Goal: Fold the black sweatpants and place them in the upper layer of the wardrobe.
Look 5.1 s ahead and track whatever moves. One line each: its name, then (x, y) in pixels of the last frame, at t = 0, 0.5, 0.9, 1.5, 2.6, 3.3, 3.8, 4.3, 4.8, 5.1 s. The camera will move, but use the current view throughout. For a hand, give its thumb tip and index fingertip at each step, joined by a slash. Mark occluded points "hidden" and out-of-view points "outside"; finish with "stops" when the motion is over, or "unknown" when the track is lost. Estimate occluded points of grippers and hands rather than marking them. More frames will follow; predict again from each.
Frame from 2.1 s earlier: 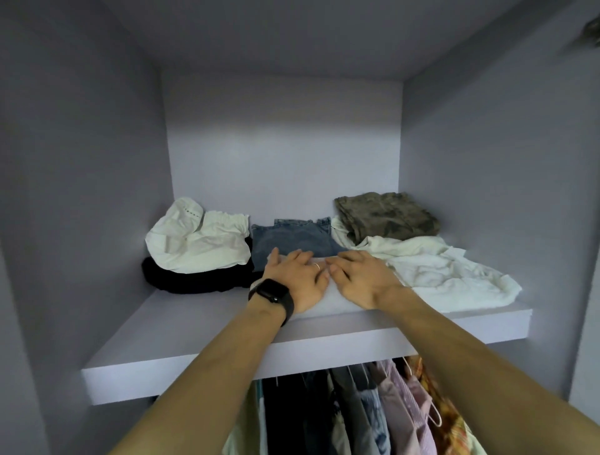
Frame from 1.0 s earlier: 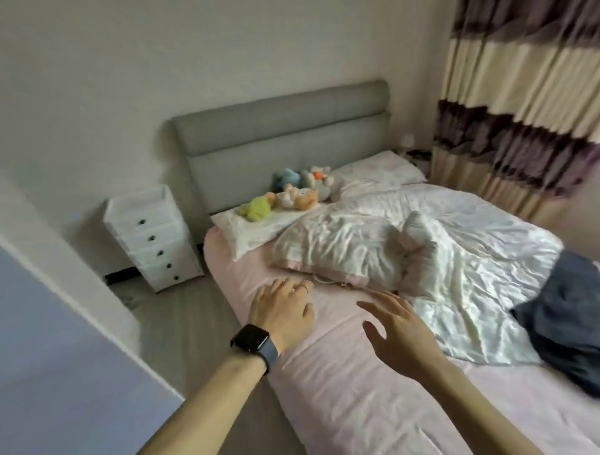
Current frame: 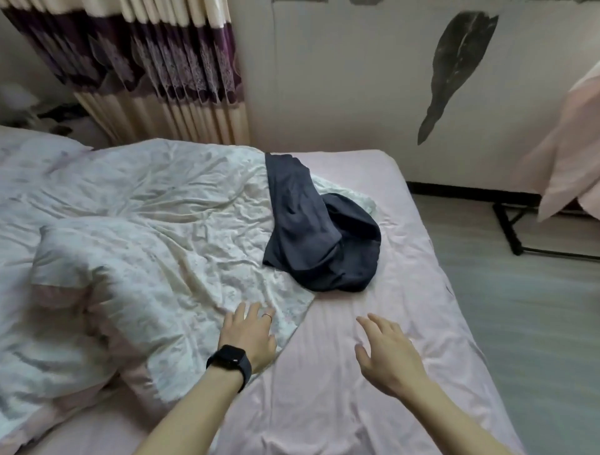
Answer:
black sweatpants: (321, 230) (320, 244) (320, 256) hidden hidden outside hidden hidden hidden hidden
left hand: (272, 329)/(274, 301) (294, 331)/(292, 308) (305, 337)/(300, 298) outside/(518, 435) unknown
right hand: (358, 341)/(359, 313) (350, 293)/(351, 278) (345, 335)/(356, 324) outside unknown

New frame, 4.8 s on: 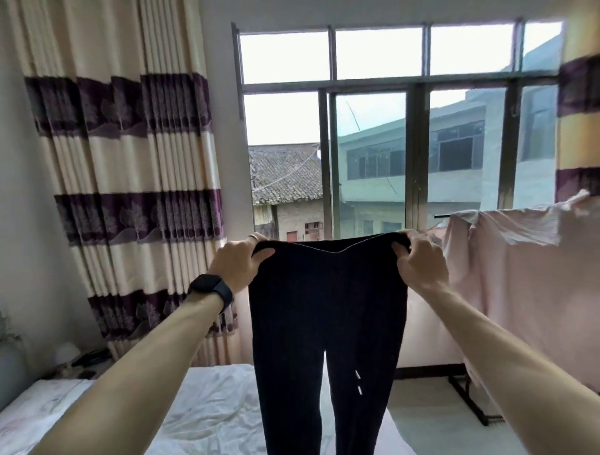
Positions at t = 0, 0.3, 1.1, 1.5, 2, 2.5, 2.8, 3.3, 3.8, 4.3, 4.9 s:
black sweatpants: (326, 338) (340, 281) (330, 366) (326, 366) (333, 391) (330, 366) (340, 348) (353, 372) outside outside outside
left hand: (272, 248)/(265, 239) (264, 148)/(249, 148) (303, 214)/(293, 222) (319, 235)/(317, 235) (308, 263)/(311, 252) (281, 198)/(278, 201) (266, 165)/(272, 176) (296, 226)/(299, 238) (303, 408)/(305, 405) (304, 445)/(304, 443) (298, 443)/(299, 435)
right hand: (394, 242)/(399, 232) (423, 139)/(436, 135) (365, 219)/(374, 235) (313, 241)/(327, 231) (356, 275)/(353, 248) (342, 219)/(360, 213) (352, 189)/(373, 184) (360, 235)/(372, 254) (342, 433)/(348, 417) (334, 451)/(336, 442) (325, 453)/(322, 441)

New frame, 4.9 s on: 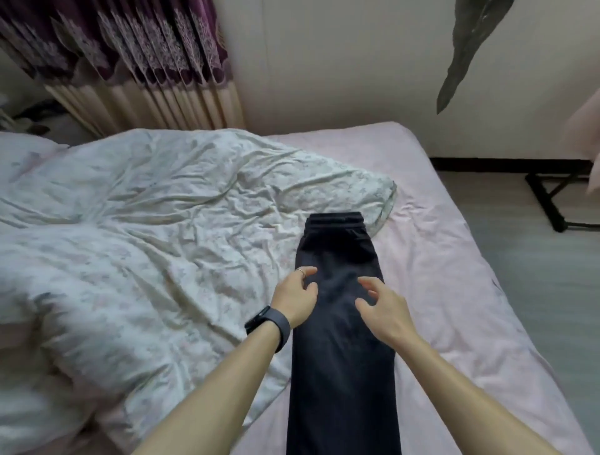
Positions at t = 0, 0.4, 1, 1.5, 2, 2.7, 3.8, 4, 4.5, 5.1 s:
black sweatpants: (341, 356) (341, 356) (343, 412) (338, 420) (344, 427) (337, 368) (337, 368) (337, 368) (337, 368) outside
left hand: (312, 281)/(315, 265) outside outside outside outside outside (337, 450)/(335, 408) (330, 447)/(323, 405) outside outside
right hand: (360, 300)/(357, 278) outside outside outside outside outside outside/(359, 422) outside/(390, 425) outside outside

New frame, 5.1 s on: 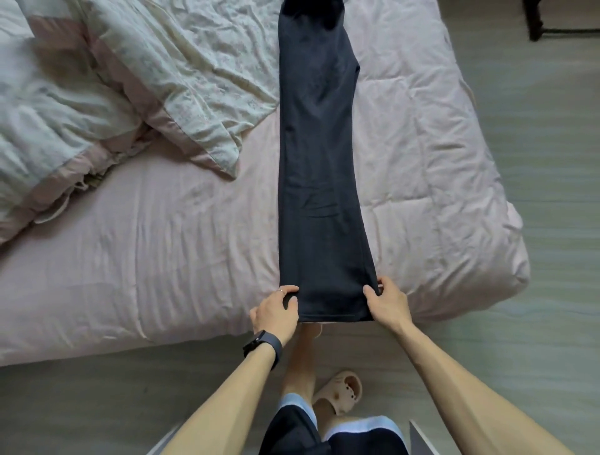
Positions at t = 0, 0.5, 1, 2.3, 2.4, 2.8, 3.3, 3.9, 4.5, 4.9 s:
black sweatpants: (319, 159) (328, 176) (326, 138) (322, 98) (322, 94) (323, 103) stops
left hand: (290, 295)/(295, 288) (296, 362)/(300, 317) (284, 162)/(280, 163) (275, 10)/(277, 7) outside (314, 16)/outside (311, 31)/(310, 10) (303, 91)/(300, 72) (293, 146)/(300, 130) (290, 143)/(302, 119)
right hand: (369, 287)/(371, 287) (418, 296)/(421, 290) (401, 198)/(400, 186) outside outside (321, 19)/(321, 0) (317, 28)/(319, 9) (349, 75)/(361, 55) (351, 130)/(341, 118) (354, 155)/(343, 138)

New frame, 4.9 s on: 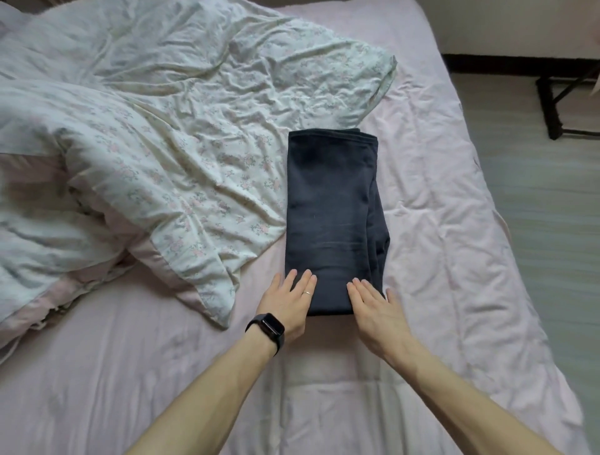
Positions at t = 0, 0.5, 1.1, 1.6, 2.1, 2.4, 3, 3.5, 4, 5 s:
black sweatpants: (335, 223) (346, 320) (348, 284) (342, 267) (342, 267) (342, 267) (343, 271) (347, 248) hidden hidden
left hand: (294, 303)/(311, 270) (310, 418)/(315, 416) (303, 239)/(299, 237) (341, 266)/(338, 234) (336, 264)/(313, 234) (337, 267)/(312, 233) (328, 281)/(321, 234) (325, 257)/(331, 202) unknown
right hand: (372, 321)/(358, 291) (404, 415)/(401, 430) (371, 229)/(378, 228) (357, 251)/(358, 225) (349, 262)/(359, 232) (347, 269)/(359, 230) (355, 286)/(358, 236) (367, 263)/(359, 209) unknown

